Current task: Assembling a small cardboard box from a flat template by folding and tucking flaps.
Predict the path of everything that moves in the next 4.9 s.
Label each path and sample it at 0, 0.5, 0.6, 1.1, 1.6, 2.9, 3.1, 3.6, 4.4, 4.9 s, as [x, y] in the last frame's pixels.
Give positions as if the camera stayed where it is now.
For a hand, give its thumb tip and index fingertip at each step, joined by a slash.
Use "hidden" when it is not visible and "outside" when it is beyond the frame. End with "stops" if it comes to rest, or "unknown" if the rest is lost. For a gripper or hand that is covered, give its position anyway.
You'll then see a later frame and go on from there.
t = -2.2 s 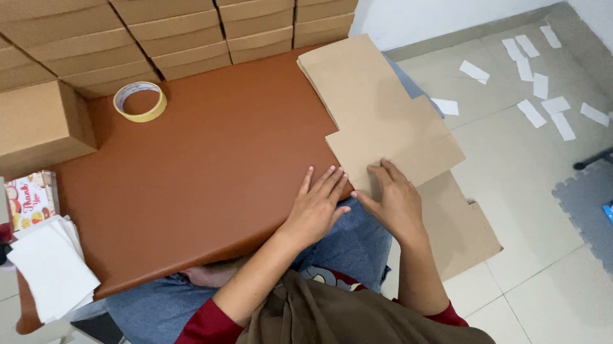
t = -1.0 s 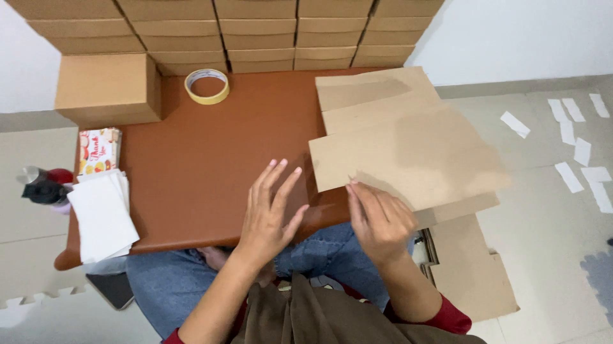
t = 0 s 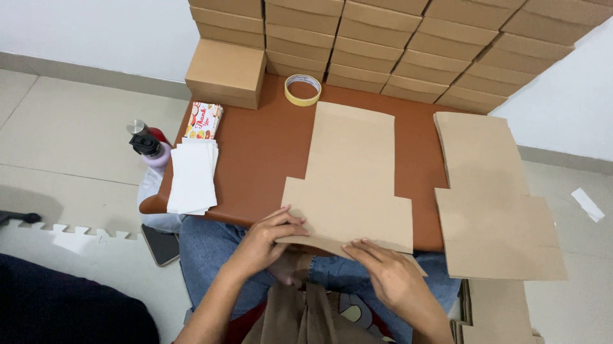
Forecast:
brown cardboard box template: [351, 186] [341, 172] [339, 170] [346, 169] [346, 173] [347, 175] [347, 179] [342, 183] [347, 182] [340, 181]
left hand: [289, 244]/[308, 235] [287, 230]/[309, 217] [284, 231]/[307, 218] [296, 202]/[293, 187] [289, 199]/[291, 195] [288, 163]/[280, 140] [297, 176]/[284, 140] [338, 214]/[332, 180] [339, 201]/[327, 168] [341, 204]/[339, 177]
right hand: [372, 270]/[348, 248] [377, 246]/[351, 221] [376, 248]/[349, 222] [361, 216]/[363, 192] [295, 247]/[314, 205] [405, 202]/[427, 180] [390, 201]/[405, 186] [373, 235]/[369, 218] [350, 225]/[363, 200] [364, 209]/[377, 187]

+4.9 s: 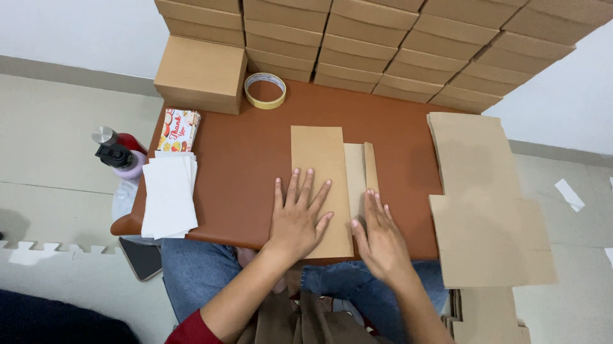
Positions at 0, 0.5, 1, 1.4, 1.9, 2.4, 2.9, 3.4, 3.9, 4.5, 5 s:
brown cardboard box template: [330, 189] [330, 188] [341, 182] [338, 185] [313, 179] [308, 182] [310, 184] [328, 188] [327, 162] [321, 166] [326, 181]
left hand: [332, 214]/[329, 184] [333, 215]/[329, 184] [362, 234]/[350, 211] [288, 227]/[290, 202] [303, 245]/[306, 198] [308, 242]/[304, 197] [307, 244]/[301, 188] [333, 281]/[328, 224] [344, 247]/[349, 226] [302, 216]/[316, 199] [315, 257]/[318, 239]
right hand: [356, 220]/[369, 194] [350, 181]/[366, 156] [393, 212]/[394, 195] [409, 196]/[413, 185] [300, 233]/[301, 207] [334, 171]/[338, 155] [332, 248]/[338, 187] [398, 182]/[397, 195] [378, 162]/[394, 135] [386, 222]/[378, 215] [368, 260]/[372, 238]

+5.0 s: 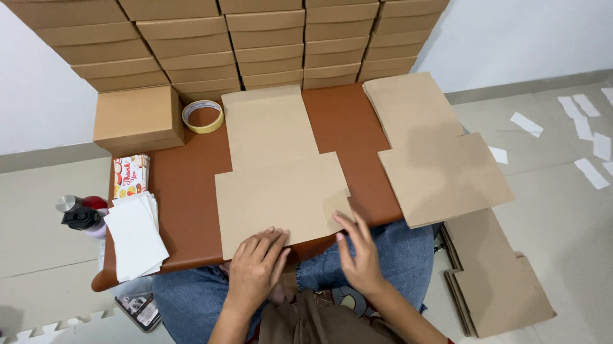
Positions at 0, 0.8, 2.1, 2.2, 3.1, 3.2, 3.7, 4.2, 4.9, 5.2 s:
brown cardboard box template: [278, 177] [272, 179] [276, 175] [276, 174] [277, 169] [278, 170] [278, 168] [280, 168] [279, 167] [285, 192]
left hand: [287, 249]/[285, 231] [271, 258]/[251, 238] [276, 238]/[265, 219] [272, 239]/[270, 221] [278, 237]/[264, 200] [278, 237]/[266, 199] [282, 197]/[264, 180] [278, 190]/[267, 177] [280, 178]/[255, 151] [264, 183]/[259, 175]
right hand: [338, 237]/[335, 216] [303, 238]/[304, 212] [317, 232]/[342, 195] [319, 233]/[341, 197] [319, 236]/[308, 203] [319, 235]/[308, 209] [304, 198]/[303, 175] [298, 190]/[297, 171] [285, 166]/[285, 147] [306, 171]/[298, 162]

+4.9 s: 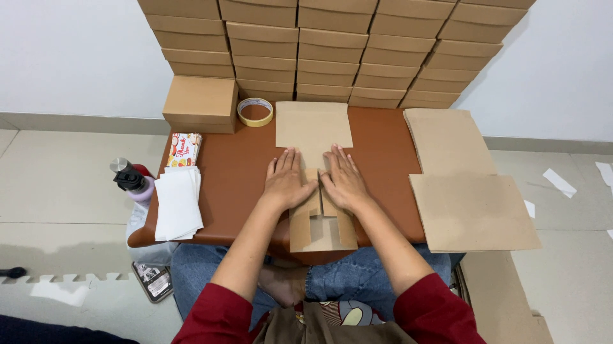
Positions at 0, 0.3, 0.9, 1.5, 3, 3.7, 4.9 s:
brown cardboard box template: [316, 174] [318, 198] [320, 201] [322, 197] [331, 205] [293, 187] [297, 182]
left hand: [316, 184]/[296, 155] [301, 185]/[297, 177] [301, 185]/[304, 175] [320, 166]/[299, 150] [309, 156]/[293, 140] [256, 213]/[223, 199] [344, 204]/[345, 204]
right hand: [323, 174]/[325, 157] [340, 183]/[334, 173] [339, 182]/[342, 161] [325, 161]/[336, 145] [348, 165]/[352, 148] [270, 160]/[263, 147] [373, 212]/[369, 211]

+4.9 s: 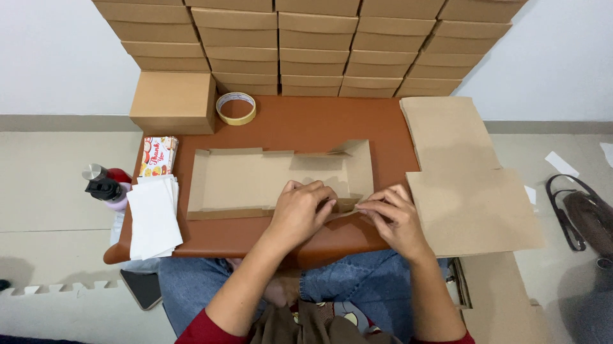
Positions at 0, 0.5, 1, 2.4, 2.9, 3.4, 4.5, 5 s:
brown cardboard box template: [280, 182] [279, 183] [280, 184] [271, 183] [272, 182] [304, 180] [319, 168] [323, 167]
left hand: [331, 204]/[332, 203] [343, 203]/[344, 206] [333, 191]/[335, 195] [343, 218]/[336, 227] [344, 222]/[342, 222] [352, 239]/[358, 242] [273, 227]/[268, 229] [296, 215]/[294, 214]
right hand: [363, 209]/[359, 209] [364, 210]/[362, 211] [375, 212]/[379, 211] [351, 211]/[351, 211] [351, 213]/[352, 213] [367, 211]/[361, 216] [340, 206]/[337, 202] [312, 220]/[313, 223]

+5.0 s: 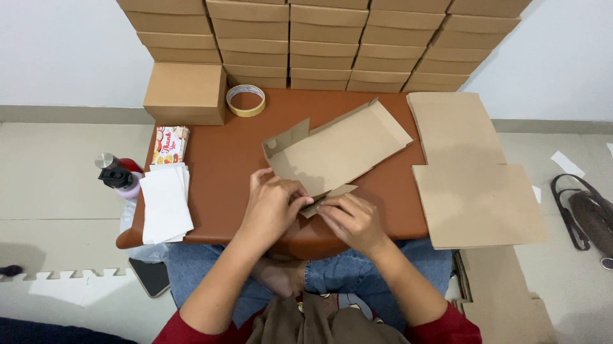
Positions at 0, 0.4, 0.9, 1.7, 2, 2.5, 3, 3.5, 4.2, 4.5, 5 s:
brown cardboard box template: [333, 155] [335, 153] [335, 154] [333, 150] [339, 153] [334, 157] [325, 160] [326, 162] [314, 148] stops
left hand: [306, 201]/[303, 201] [308, 198]/[303, 199] [308, 197]/[307, 197] [304, 212]/[306, 201] [295, 212]/[302, 200] [308, 199]/[319, 191] [295, 201]/[297, 203] [302, 199]/[302, 201] [308, 199]/[305, 205] [306, 199]/[302, 209] [303, 197]/[299, 211]
right hand: [321, 207]/[322, 210] [318, 208]/[320, 215] [315, 205]/[318, 213] [316, 201]/[315, 207] [312, 204]/[311, 200] [370, 187]/[368, 179] [350, 192]/[347, 190] [348, 188]/[348, 188] [314, 183]/[318, 183] stops

